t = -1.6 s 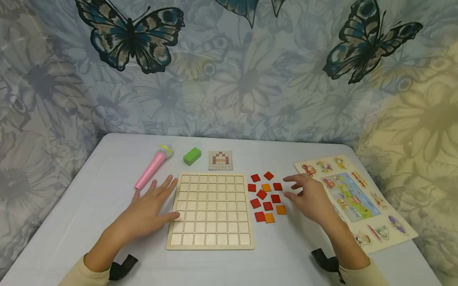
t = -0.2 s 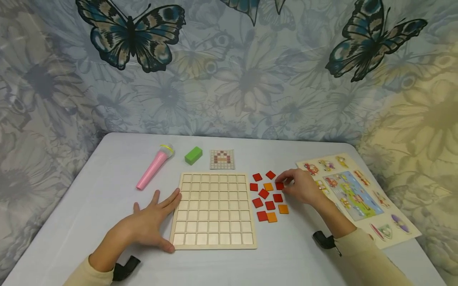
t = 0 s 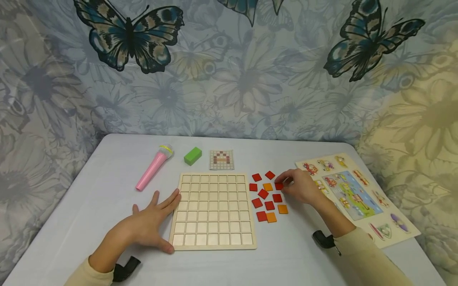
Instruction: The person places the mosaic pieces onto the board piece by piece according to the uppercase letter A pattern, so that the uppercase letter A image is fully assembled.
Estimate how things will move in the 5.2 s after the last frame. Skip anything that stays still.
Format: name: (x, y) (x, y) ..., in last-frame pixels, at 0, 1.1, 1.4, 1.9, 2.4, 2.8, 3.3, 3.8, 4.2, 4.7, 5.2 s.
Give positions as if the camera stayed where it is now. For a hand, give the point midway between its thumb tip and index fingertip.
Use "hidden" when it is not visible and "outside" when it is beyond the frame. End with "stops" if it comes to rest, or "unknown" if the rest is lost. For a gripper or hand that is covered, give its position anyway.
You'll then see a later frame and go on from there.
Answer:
red square mosaic tile: (279, 186) (271, 185) (261, 182) (245, 179) (232, 177) (223, 176) (214, 177) stops
right hand: (286, 186) (277, 185) (268, 182) (251, 181) (237, 178) (228, 177) (221, 178) stops

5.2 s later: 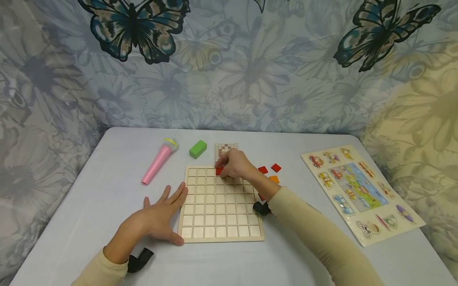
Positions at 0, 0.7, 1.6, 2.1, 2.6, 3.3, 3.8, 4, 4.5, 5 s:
red square mosaic tile: (263, 170) (263, 170) (263, 170) (263, 170) (263, 170) (262, 171) (262, 171) (262, 170) (259, 169) (252, 170)
right hand: (224, 173) (225, 171) (250, 162) (266, 163) (269, 169) (269, 170) (268, 170) (268, 170) (265, 169) (257, 170)

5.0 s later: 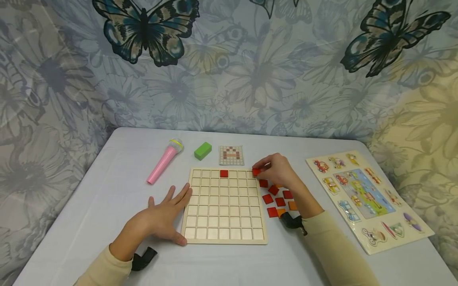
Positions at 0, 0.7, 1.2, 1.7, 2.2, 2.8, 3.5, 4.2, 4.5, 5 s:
red square mosaic tile: (256, 172) (245, 173) (240, 174) (235, 176) (234, 180) stops
right hand: (262, 173) (251, 174) (246, 176) (242, 178) (240, 182) (240, 183) (240, 184) (242, 180) (246, 176) (259, 168)

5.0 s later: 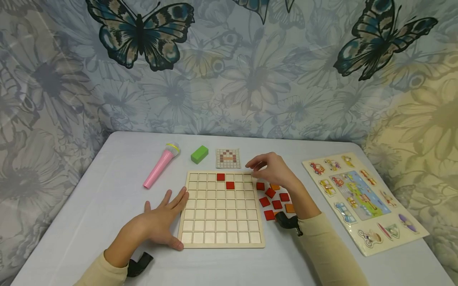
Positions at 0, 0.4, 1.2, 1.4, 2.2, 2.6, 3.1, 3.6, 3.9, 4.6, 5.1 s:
red square mosaic tile: (276, 173) (276, 173) (276, 173) (276, 173) (279, 176) (278, 175) (277, 175) (272, 176) (267, 175) (253, 177) (241, 177)
right hand: (256, 171) (269, 168) (281, 169) (283, 171) (283, 176) (283, 176) (281, 176) (277, 176) (272, 177) (259, 178) (245, 179)

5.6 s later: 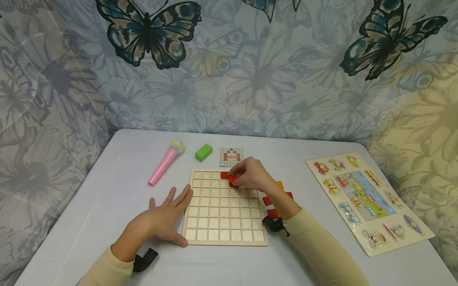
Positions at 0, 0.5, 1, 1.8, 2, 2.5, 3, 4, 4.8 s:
red square mosaic tile: (233, 179) (223, 181) (218, 182) stops
right hand: (237, 180) (228, 182) (223, 184) (221, 185) (221, 185) (221, 186) (222, 187) (250, 175) (270, 180)

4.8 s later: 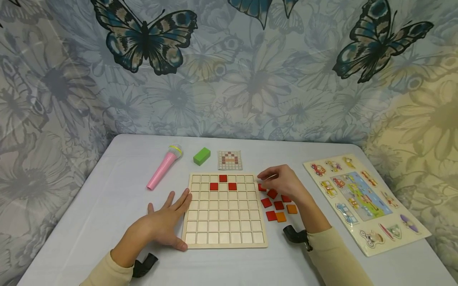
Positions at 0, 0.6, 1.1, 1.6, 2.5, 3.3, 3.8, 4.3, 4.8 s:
red square mosaic tile: (262, 188) (262, 187) (262, 186) (261, 185) (248, 191) (242, 194) stops
right hand: (267, 181) (267, 187) (268, 187) (267, 186) (253, 193) (249, 197) stops

